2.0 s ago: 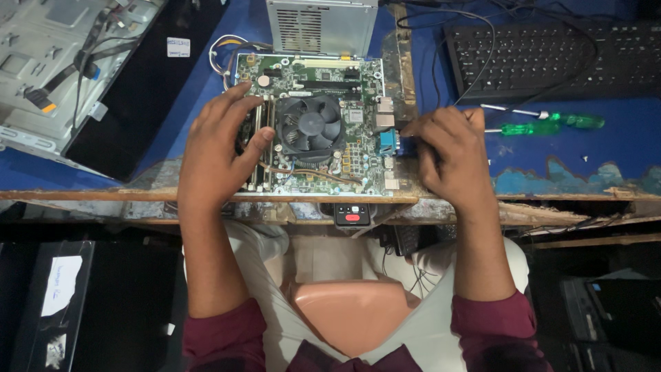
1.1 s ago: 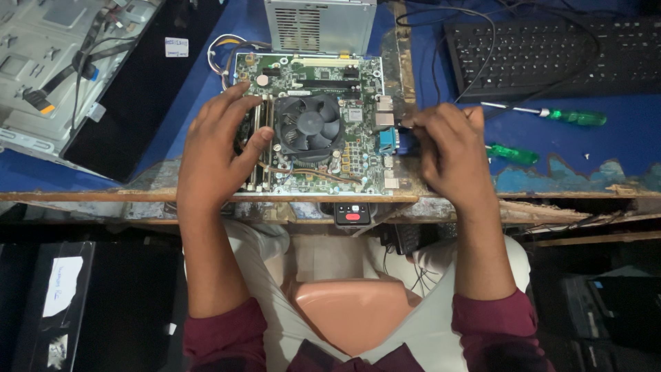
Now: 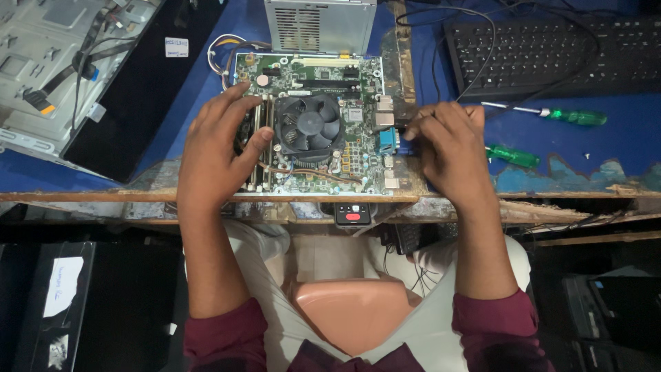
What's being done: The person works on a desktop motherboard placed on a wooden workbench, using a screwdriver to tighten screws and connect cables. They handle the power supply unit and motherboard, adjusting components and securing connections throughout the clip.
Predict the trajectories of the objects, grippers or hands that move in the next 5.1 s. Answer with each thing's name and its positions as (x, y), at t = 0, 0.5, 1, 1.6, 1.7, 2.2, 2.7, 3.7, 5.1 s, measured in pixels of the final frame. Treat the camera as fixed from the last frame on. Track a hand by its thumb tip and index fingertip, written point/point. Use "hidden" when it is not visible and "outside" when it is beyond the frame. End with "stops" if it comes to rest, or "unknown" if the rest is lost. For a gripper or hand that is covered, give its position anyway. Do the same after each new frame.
long green-handled screwdriver: (494, 151) (492, 135) (496, 119) (496, 126) stops
left hand: (272, 131)/(257, 99) (272, 130)/(257, 99) (272, 129)/(257, 99) (272, 131)/(258, 100) (273, 130)/(258, 100) (268, 126)/(257, 98) (248, 115)/(235, 83) (285, 18)/outside (283, 13)/outside
right hand: (426, 137)/(413, 137) (431, 141)/(419, 139) (429, 142)/(412, 137) (418, 136)/(414, 128) (417, 129)/(419, 123) outside (412, 12)/outside (414, 9)/outside (411, 7)/outside

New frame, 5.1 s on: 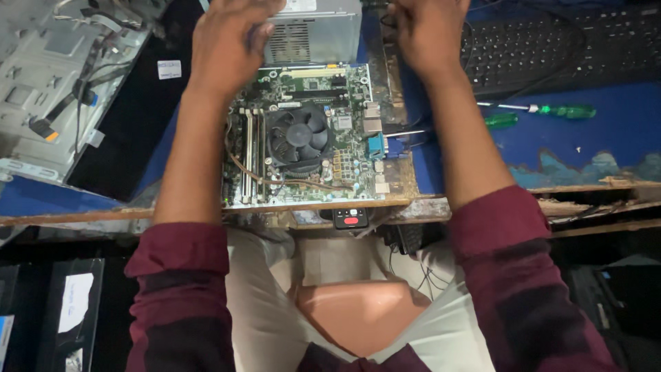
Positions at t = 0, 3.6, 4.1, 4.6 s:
right hand: (396, 12)/(393, 1) (360, 29)/(359, 21) unknown

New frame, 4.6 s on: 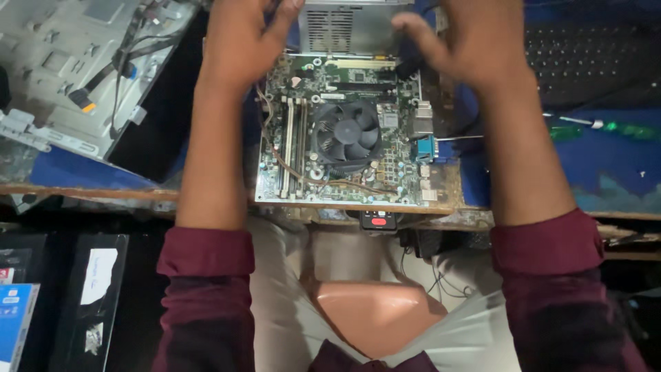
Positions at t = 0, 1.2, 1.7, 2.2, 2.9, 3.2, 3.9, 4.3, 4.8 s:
left hand: (296, 6)/outside (319, 192)/(313, 188) (325, 192)/(312, 195) (314, 180)/(305, 204) (313, 187)/(308, 206) (313, 189)/(308, 211) (318, 193)/(306, 202) (309, 198)/(297, 199) (310, 190)/(295, 196)

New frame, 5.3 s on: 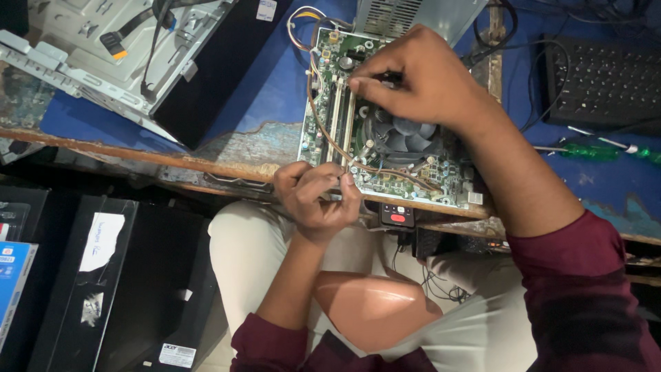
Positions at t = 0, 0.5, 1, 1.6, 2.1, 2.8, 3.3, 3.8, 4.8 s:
left hand: (345, 173)/(329, 178) (345, 169)/(328, 180) (341, 170)/(324, 182) (337, 175)/(326, 177) (336, 175)/(325, 177) (334, 176)/(325, 177) (332, 179)/(324, 175) (327, 172)/(316, 160) (326, 171)/(317, 163)
right hand: (358, 90)/(357, 83) (358, 79)/(357, 73) (355, 79)/(355, 74) (356, 80)/(353, 76) (356, 77)/(347, 69) (358, 81)/(367, 78) (355, 80)/(362, 79) (355, 87)/(351, 72) (352, 89)/(351, 75)

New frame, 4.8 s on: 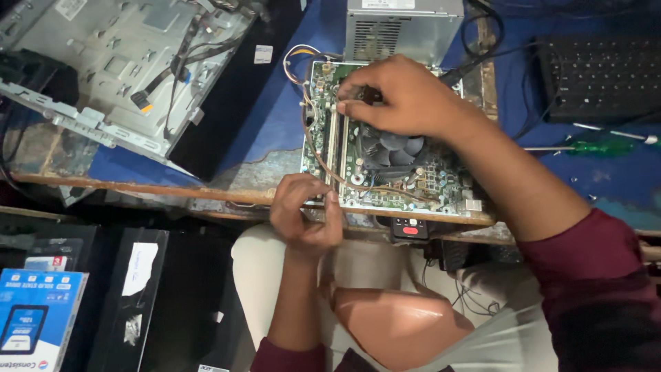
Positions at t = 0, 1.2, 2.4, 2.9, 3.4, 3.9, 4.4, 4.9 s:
left hand: (328, 191)/(316, 184) (325, 193)/(314, 193) (337, 197)/(334, 197) (348, 192)/(352, 195) (347, 182)/(355, 188) (344, 196)/(343, 194) (362, 211)/(337, 184) (339, 194)/(336, 183)
right hand: (346, 113)/(345, 100) (343, 113)/(344, 105) (344, 114)/(347, 106) (339, 131)/(354, 122) (327, 135)/(365, 125) (334, 135)/(362, 126) (345, 130)/(352, 117) (345, 132)/(351, 119)

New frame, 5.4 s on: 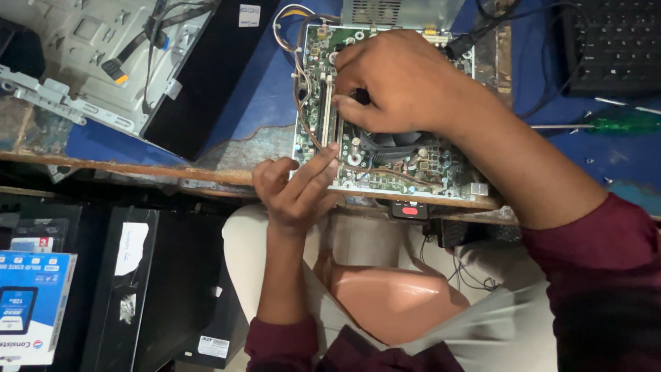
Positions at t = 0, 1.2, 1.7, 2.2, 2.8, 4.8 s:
RAM stick: (339, 124) (342, 119) (340, 113) (341, 105) (340, 121) (340, 128)
left hand: (345, 180)/(333, 165) (345, 174)/(334, 154) (334, 164)/(334, 137) (337, 166)/(333, 141) (344, 170)/(335, 140) (301, 146)/(294, 113)
right hand: (346, 110)/(349, 101) (347, 73)/(342, 70) (346, 74)/(348, 69) (326, 121)/(355, 91) (321, 108)/(354, 89) outside

